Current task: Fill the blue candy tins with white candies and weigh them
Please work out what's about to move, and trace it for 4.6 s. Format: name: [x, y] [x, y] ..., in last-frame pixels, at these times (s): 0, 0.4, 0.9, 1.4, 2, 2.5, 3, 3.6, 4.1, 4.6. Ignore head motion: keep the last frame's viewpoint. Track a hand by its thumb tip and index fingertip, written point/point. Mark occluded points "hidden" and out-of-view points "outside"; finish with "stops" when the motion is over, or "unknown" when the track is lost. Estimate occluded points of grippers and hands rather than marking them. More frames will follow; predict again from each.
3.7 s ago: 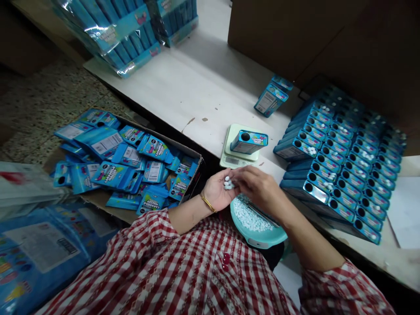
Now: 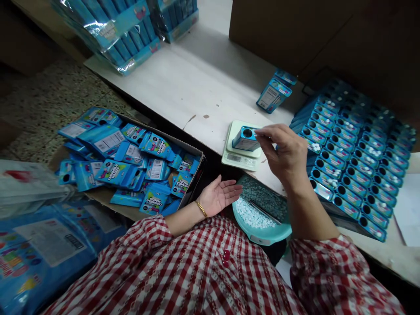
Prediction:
handful of white candies: hidden hidden hidden hidden [240, 196] [238, 195] [232, 188] [225, 180] [223, 186] [222, 183]
left hand: [221, 176]/[235, 182] [216, 175]/[229, 180] [225, 182]/[235, 187] [260, 196]/[261, 203] [245, 187]/[251, 191] [242, 185]/[249, 189] [235, 175]/[245, 176] [229, 168]/[242, 166] [228, 174]/[239, 174] [225, 171]/[236, 170]
right hand: [259, 137]/[252, 134] [257, 184]/[252, 179] [251, 212]/[247, 211] [255, 210]/[248, 206] [257, 145]/[248, 142] [259, 134]/[246, 132] [239, 189]/[230, 182] [260, 154]/[257, 151] [255, 134]/[253, 130] [246, 153]/[237, 148]

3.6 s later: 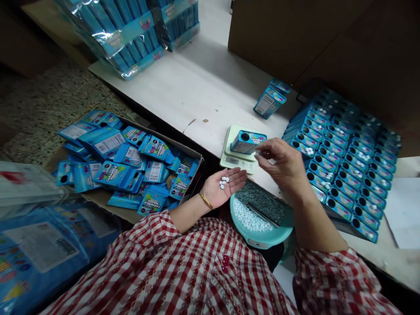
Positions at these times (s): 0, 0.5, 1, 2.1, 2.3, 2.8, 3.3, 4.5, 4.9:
blue candy tin: [248, 142] [248, 142] [248, 142] [248, 142] [248, 142] [248, 142] [248, 142] [266, 107] [267, 109]
blue candy tin: [303, 150] [303, 150] [303, 150] [303, 150] [303, 150] [303, 150] [303, 150] hidden [291, 149]
handful of white candies: [224, 182] [222, 188] [220, 185] [226, 183] [223, 183] [218, 189] [222, 199] [212, 188] [219, 196]
left hand: [228, 170]/[240, 169] [226, 176]/[237, 176] [224, 173]/[235, 172] [230, 168]/[238, 169] [228, 167]/[238, 169] [222, 173]/[232, 175] [227, 185]/[235, 188] [217, 176]/[223, 177] [225, 182]/[232, 184]
right hand: [257, 157]/[254, 154] [252, 138]/[251, 134] [244, 156]/[235, 151] [242, 172]/[238, 171] [252, 143]/[247, 141] [242, 177]/[235, 174] [244, 177]/[239, 166] [277, 116]/[275, 108] [296, 152]/[290, 151]

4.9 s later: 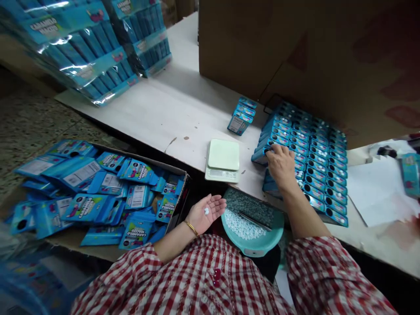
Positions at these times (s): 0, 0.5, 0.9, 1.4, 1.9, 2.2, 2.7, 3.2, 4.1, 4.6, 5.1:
blue candy tin: [264, 156] [226, 155] stops
handful of white candies: [207, 210] [204, 210] [201, 209] [200, 207] [199, 206] [199, 206] [199, 206] [199, 205] [221, 201] [210, 211] [212, 211]
left hand: [211, 195]/[218, 196] [208, 194]/[217, 196] [203, 193]/[212, 194] [203, 191]/[212, 192] [202, 191]/[210, 191] [201, 191]/[209, 192] [202, 191]/[209, 191] [202, 190]/[210, 191] [222, 187]/[229, 189] [217, 205]/[219, 195] [218, 204]/[221, 197]
right hand: [269, 157]/[265, 157] [232, 156]/[228, 151] [256, 168]/[254, 164] [244, 164]/[249, 150] [241, 159]/[242, 149] [247, 154]/[243, 148] [233, 151]/[228, 150] [234, 151]/[227, 153] [236, 195]/[227, 193] [241, 170]/[236, 164] [239, 167]/[236, 155]

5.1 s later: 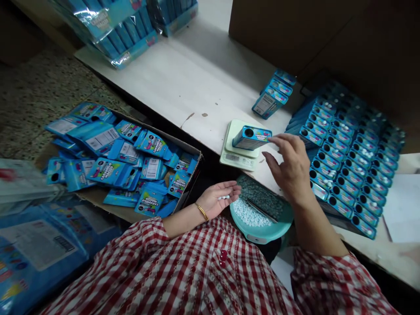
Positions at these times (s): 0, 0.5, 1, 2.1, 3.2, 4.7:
blue candy tin: [252, 137] [264, 111] stops
blue candy tin: [308, 136] [308, 136] [300, 140] [252, 143] stops
handful of white candies: [224, 197] [218, 190] [221, 193] [218, 200] [220, 166] hidden
left hand: [232, 191]/[235, 184] [225, 183]/[228, 178] [227, 185]/[231, 180] [222, 182]/[234, 185] [223, 147]/[237, 145] [215, 182]/[220, 180]
right hand: [264, 155]/[264, 141] [269, 116]/[270, 103] [304, 136]/[302, 133] [225, 203]/[219, 195] [254, 135]/[247, 133] [258, 195]/[251, 189]

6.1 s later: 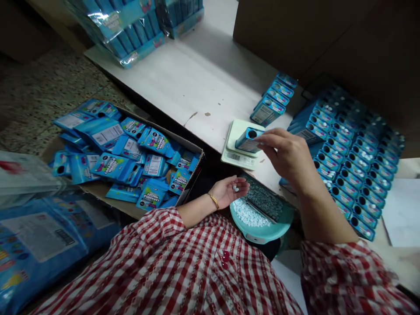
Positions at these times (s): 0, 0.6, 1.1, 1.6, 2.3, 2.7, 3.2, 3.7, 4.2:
blue candy tin: [249, 140] [249, 140] [249, 140] [253, 139] [263, 183] [267, 209] [267, 216] [271, 206] [251, 135]
handful of white candies: [236, 187] [232, 188] [230, 190] [227, 192] [229, 186] [241, 197] [242, 201] [235, 197] [223, 188]
left hand: [236, 177]/[244, 180] [233, 177]/[240, 180] [237, 182]/[240, 186] [233, 184]/[237, 184] [231, 174]/[238, 177] [243, 184]/[251, 189] [246, 188]/[252, 193] [240, 186]/[247, 189] [229, 182]/[232, 177]
right hand: [259, 145]/[252, 143] [252, 165]/[241, 165] [239, 196]/[232, 195] [260, 146]/[262, 127] [268, 194]/[266, 173] [271, 214]/[268, 196] [271, 222]/[264, 203] [275, 207]/[278, 190] [257, 138]/[258, 122]

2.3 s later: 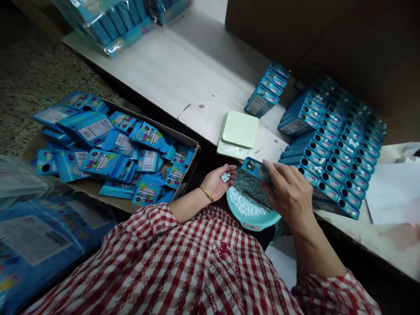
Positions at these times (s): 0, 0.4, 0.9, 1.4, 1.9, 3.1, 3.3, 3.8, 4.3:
blue candy tin: [259, 170] [262, 194] [263, 201] [266, 191] [246, 124] stops
handful of white candies: [226, 177] [238, 187] [239, 191] [232, 187] [220, 179] [226, 188] [221, 184] [219, 185] [214, 184]
left hand: [227, 165]/[235, 168] [239, 174]/[247, 179] [242, 178]/[249, 182] [237, 176]/[243, 178] [226, 173]/[229, 167] [231, 183]/[237, 176] [228, 180]/[235, 173] [226, 180]/[231, 175] [221, 174]/[225, 170]
right hand: [263, 181]/[262, 161] [267, 200]/[264, 183] [267, 207]/[260, 190] [270, 193]/[273, 177] [252, 127]/[253, 111] [238, 180]/[234, 180] [254, 151]/[250, 151] [245, 157]/[236, 152] [264, 152]/[269, 142]

